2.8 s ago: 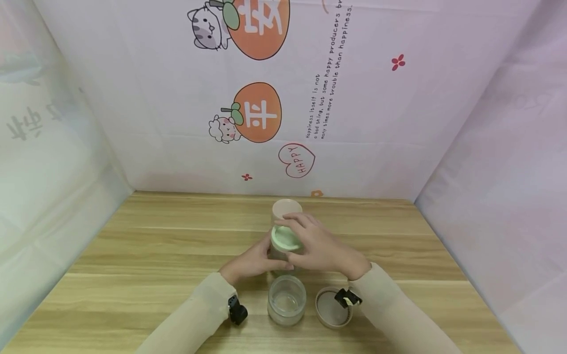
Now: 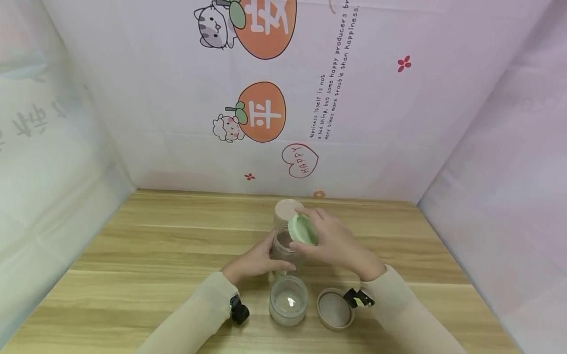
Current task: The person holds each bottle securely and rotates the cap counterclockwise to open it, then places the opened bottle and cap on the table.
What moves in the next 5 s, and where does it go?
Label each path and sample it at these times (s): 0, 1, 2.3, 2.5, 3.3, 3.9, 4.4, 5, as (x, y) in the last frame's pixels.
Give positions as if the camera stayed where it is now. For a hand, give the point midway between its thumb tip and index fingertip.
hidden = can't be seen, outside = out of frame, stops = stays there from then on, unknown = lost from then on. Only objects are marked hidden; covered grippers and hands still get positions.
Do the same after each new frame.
green jar lid: (302, 230) (320, 234) (325, 260) (324, 263) (328, 267) stops
right hand: (299, 227) (318, 234) (326, 257) (326, 260) (330, 265) stops

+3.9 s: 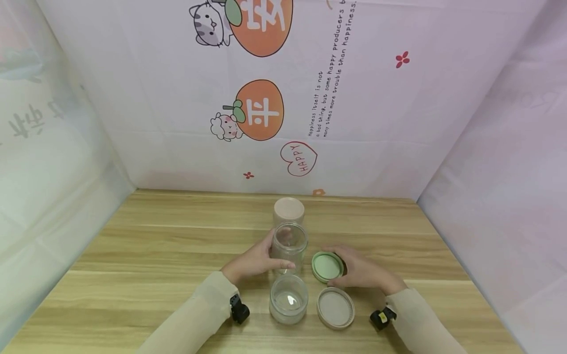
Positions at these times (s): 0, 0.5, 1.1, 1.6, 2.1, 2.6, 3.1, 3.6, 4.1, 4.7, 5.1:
left hand: (297, 244) (297, 244) (288, 237) (274, 214) (278, 216) (288, 216) (296, 216) stops
right hand: (330, 266) (330, 266) (330, 266) (331, 263) (331, 261) (331, 259) (331, 258) (331, 250) (324, 228) (304, 211) (295, 208)

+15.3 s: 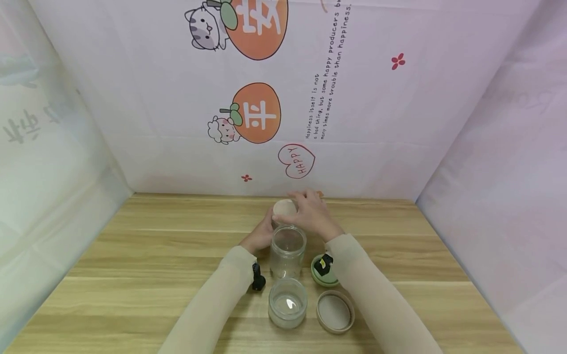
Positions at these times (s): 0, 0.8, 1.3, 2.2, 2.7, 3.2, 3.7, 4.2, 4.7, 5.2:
pale pink jar lid: (287, 210) (287, 211) (287, 210) (287, 210) (287, 209) (287, 208) (287, 207) (289, 203) (298, 200) (305, 201)
right hand: (287, 205) (288, 208) (290, 210) (285, 206) (285, 209) (286, 210) (286, 209) (288, 204) (298, 196) (306, 199)

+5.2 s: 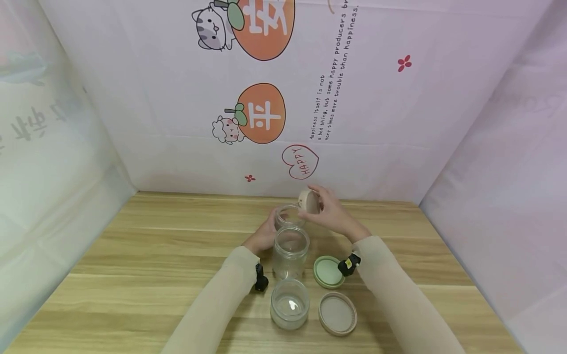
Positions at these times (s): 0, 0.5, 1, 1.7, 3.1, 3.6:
pale pink jar lid: (308, 202) (317, 206) (327, 215) (324, 233) (326, 240) (325, 240)
right hand: (310, 200) (318, 205) (323, 212) (328, 229) (330, 237) (331, 236)

